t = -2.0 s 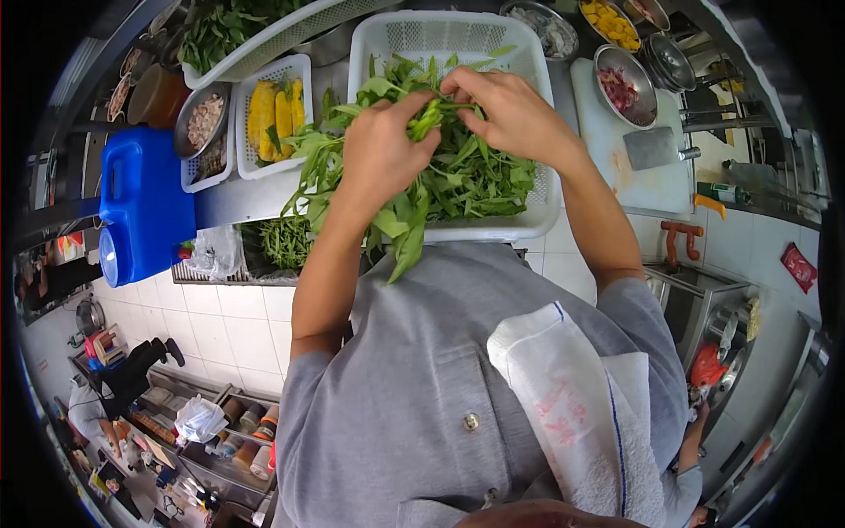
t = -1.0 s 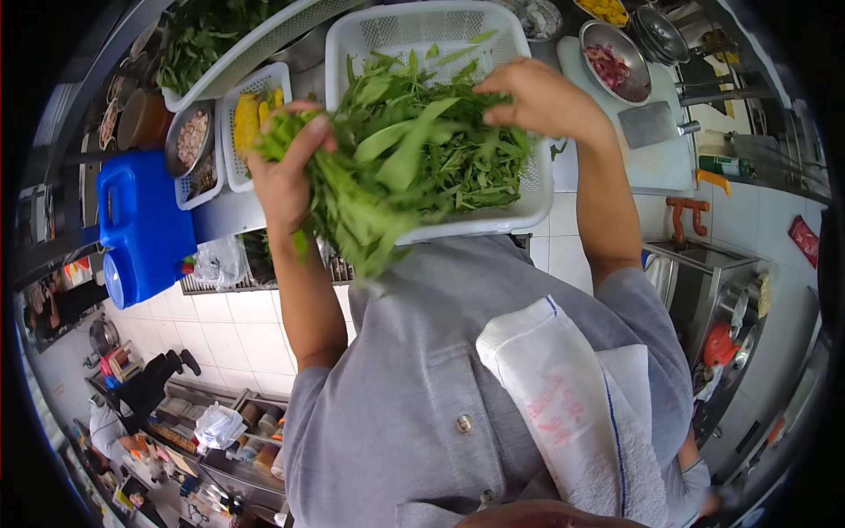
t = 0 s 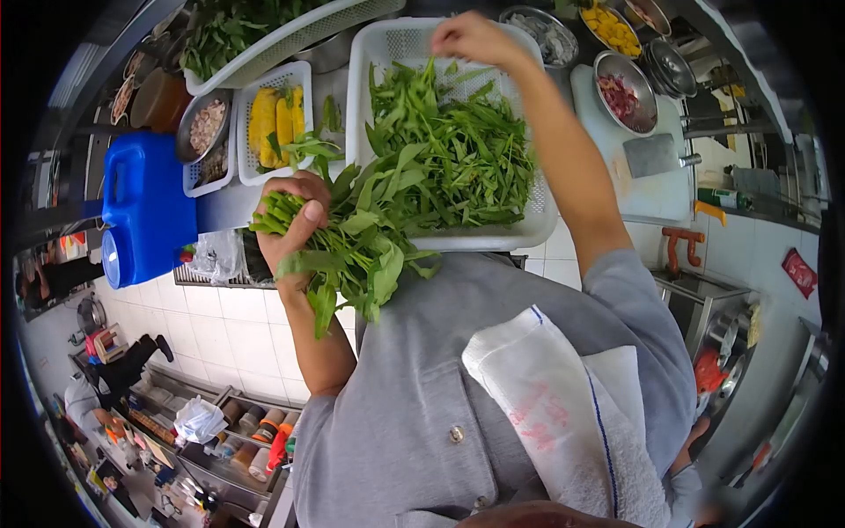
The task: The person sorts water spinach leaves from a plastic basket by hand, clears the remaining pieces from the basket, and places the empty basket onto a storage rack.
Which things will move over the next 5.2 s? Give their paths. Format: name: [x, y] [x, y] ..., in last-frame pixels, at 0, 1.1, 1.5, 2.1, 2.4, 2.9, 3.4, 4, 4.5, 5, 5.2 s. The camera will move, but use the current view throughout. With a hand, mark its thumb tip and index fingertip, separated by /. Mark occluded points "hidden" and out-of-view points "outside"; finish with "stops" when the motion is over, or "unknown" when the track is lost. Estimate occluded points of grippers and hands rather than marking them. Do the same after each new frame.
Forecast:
bunch of water spinach: [350, 231] [279, 214] [262, 233] [269, 224] [270, 228] [277, 234] [317, 230] [375, 184] [316, 214] [307, 219] [306, 220]
pile of loose water spinach leaves: [452, 148] [452, 148] [440, 165] stops
left hand: [322, 206]/[304, 193] [206, 187]/[192, 184] [192, 213]/[178, 210] [199, 207]/[190, 200] [202, 218]/[190, 207] [228, 211]/[207, 208] [333, 185]/[310, 171] [424, 136]/[419, 109] [296, 157]/[283, 150] [280, 172]/[267, 167] [286, 175]/[269, 171]
right hand: [436, 48]/[433, 45] [455, 129]/[449, 82] [504, 127]/[466, 104] [527, 123]/[507, 106] [486, 141]/[481, 134] [465, 103]/[462, 100] [473, 94]/[470, 75] [450, 126]/[444, 106] [467, 139]/[470, 134] [498, 111]/[496, 107] [503, 113]/[500, 105]

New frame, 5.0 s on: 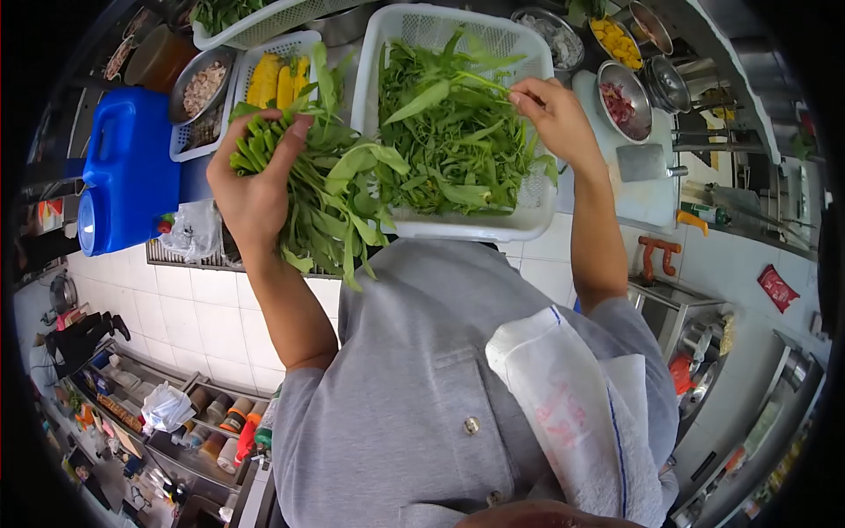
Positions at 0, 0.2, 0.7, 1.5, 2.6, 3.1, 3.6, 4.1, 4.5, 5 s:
bunch of water spinach: [317, 178] [316, 179] [371, 160] [313, 165] [380, 163] [359, 174] [358, 172] [414, 131] [426, 128] [460, 157]
left hand: [296, 124]/[281, 118] [301, 128]/[283, 123] [447, 134]/[453, 104] [288, 130]/[266, 122] [385, 165]/[382, 146] [339, 159]/[318, 145] [346, 141]/[327, 126] [462, 114]/[472, 94] [471, 116]/[486, 97] [482, 120]/[493, 98]
right hand: [516, 98]/[512, 95] [520, 101]/[516, 94] [485, 125]/[483, 110] [495, 136]/[488, 129] [494, 152]/[491, 148] [460, 93]/[459, 93] [510, 52]/[508, 32] [511, 84]/[495, 81] [502, 95]/[491, 102] [498, 133]/[503, 127]

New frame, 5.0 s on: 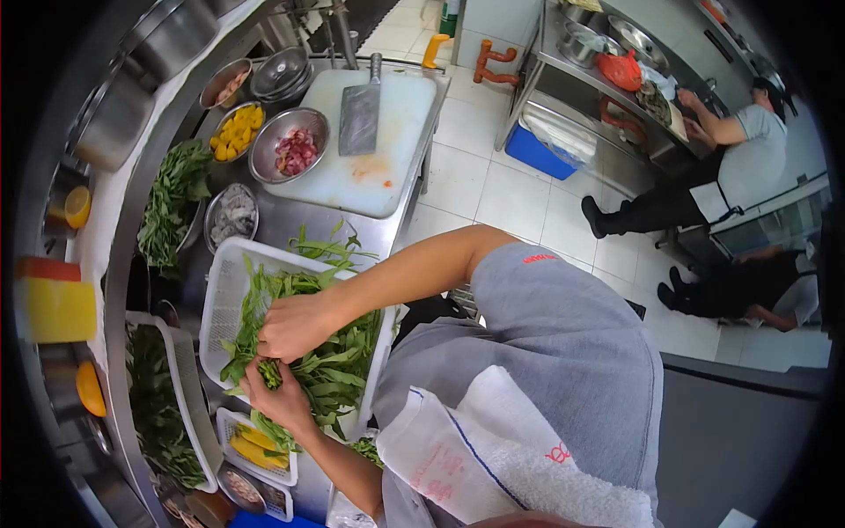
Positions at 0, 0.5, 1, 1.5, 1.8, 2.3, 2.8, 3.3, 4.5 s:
bunch of water spinach: [301, 389] [293, 402] [284, 461] [307, 488] [303, 488] [287, 472] [291, 452] [309, 460] [324, 499]
left hand: [276, 363]/[258, 357] [244, 391]/[238, 391] [254, 490]/[246, 489] [287, 522]/[278, 522] [284, 509]/[277, 511] [268, 442]/[253, 448] [285, 448]/[270, 451] [282, 457]/[265, 466] [304, 518]/[300, 524]
right hand: [285, 356]/[282, 345] [277, 365]/[264, 360] [268, 315]/[258, 314] [261, 323]/[261, 320] [226, 333]/[231, 333] [244, 364]/[240, 361] [268, 362]/[265, 359] [271, 458]/[266, 451] [230, 293]/[217, 284]

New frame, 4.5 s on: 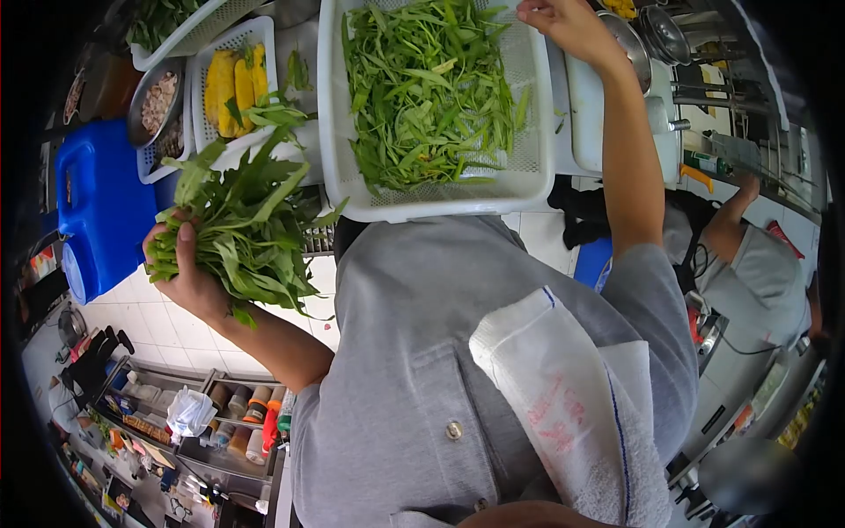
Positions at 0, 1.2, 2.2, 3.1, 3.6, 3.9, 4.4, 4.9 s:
bunch of water spinach: [238, 231] outside hidden hidden hidden hidden hidden hidden
white plastic basket: [436, 99] [436, 99] [436, 99] [392, 164] [291, 381] [295, 395] [246, 356] [225, 325]
pile of loose water spinach leaves: [429, 95] [429, 95] [425, 95] [424, 184] [314, 368] [316, 378] [219, 310] [245, 212]
left hand: [185, 224]/[169, 224] [231, 6]/outside [379, 45]/[364, 20] [316, 236]/[289, 218] [320, 441]/[300, 444] [326, 442]/[316, 447] [266, 398]/[260, 404] [220, 366]/[224, 373]

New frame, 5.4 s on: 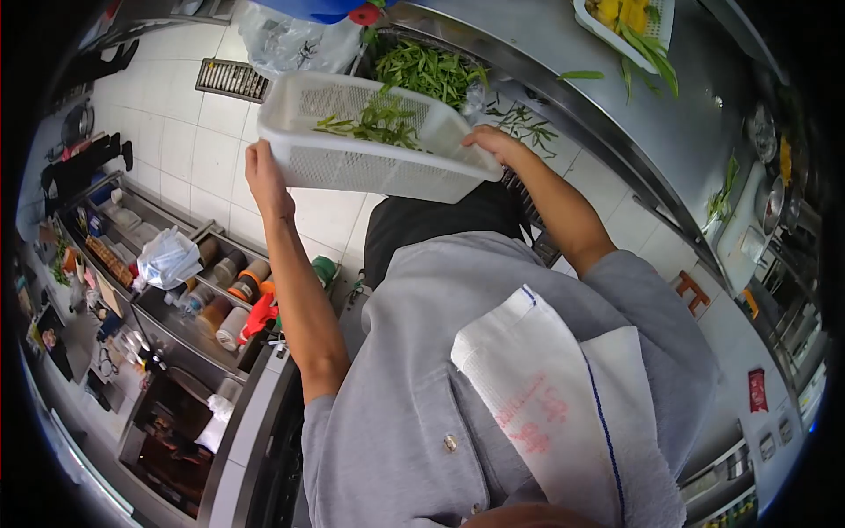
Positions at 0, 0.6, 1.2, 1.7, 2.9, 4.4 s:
white plastic basket: [376, 136] [387, 145] [387, 143] [393, 143] [411, 159] [401, 149]
left hand: [260, 141]/[273, 145] [282, 103]/[296, 109] [278, 125]/[296, 123] [290, 171]/[294, 165] [382, 250]/[376, 252] [333, 179]/[347, 180]
right hand: [463, 142]/[459, 141] [469, 165]/[473, 165] [475, 154]/[479, 156] [426, 136]/[419, 118] [518, 131]/[476, 143] [458, 183]/[447, 188]

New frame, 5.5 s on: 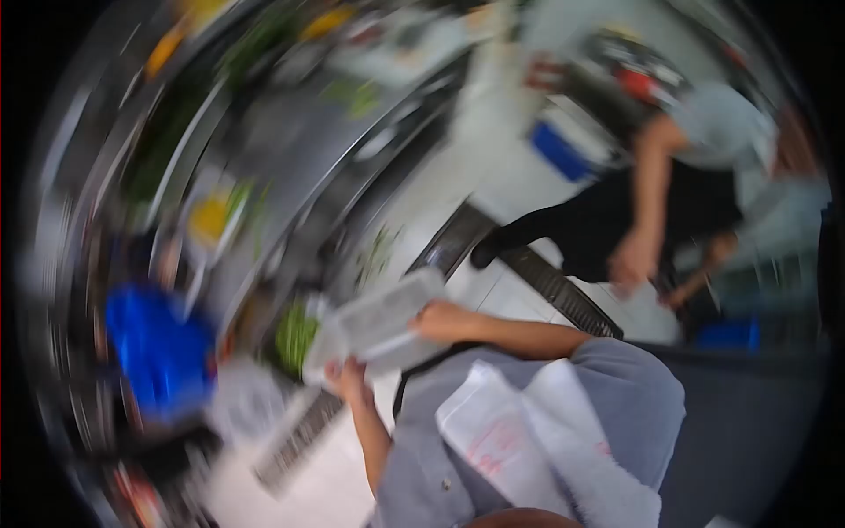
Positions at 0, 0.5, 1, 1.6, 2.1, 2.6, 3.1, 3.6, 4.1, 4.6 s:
white plastic basket: [383, 327] [458, 256] [506, 298] [463, 280] [485, 288] [490, 235] [438, 192] [405, 200] [407, 213] [401, 210]
small clump of water spinach scraps: [354, 95] [354, 95] [354, 95] [354, 95] [354, 95] [378, 73] [319, 142] [255, 175] [258, 163] [258, 163]
leafy water spinach sprig: [242, 197] [242, 197] [242, 197] [242, 197] [242, 197] [242, 197] [242, 197] [242, 197] [242, 197] [242, 178]
left hand: [351, 357]/[332, 357] [372, 255]/[364, 248] [270, 246]/[261, 239] [285, 208]/[255, 210] [342, 105]/[319, 103] [393, 79]/[376, 66] [328, 133]/[323, 136] [260, 161]/[247, 168] [252, 183]/[223, 176] [237, 184]/[233, 177]
right hand: [424, 334]/[420, 325] [481, 291]/[492, 284] [493, 299]/[504, 298] [479, 291]/[495, 297] [491, 293]/[501, 297] [500, 247]/[512, 251] [467, 196]/[481, 196] [434, 196]/[443, 189] [434, 207]/[446, 203] [432, 208]/[444, 203]

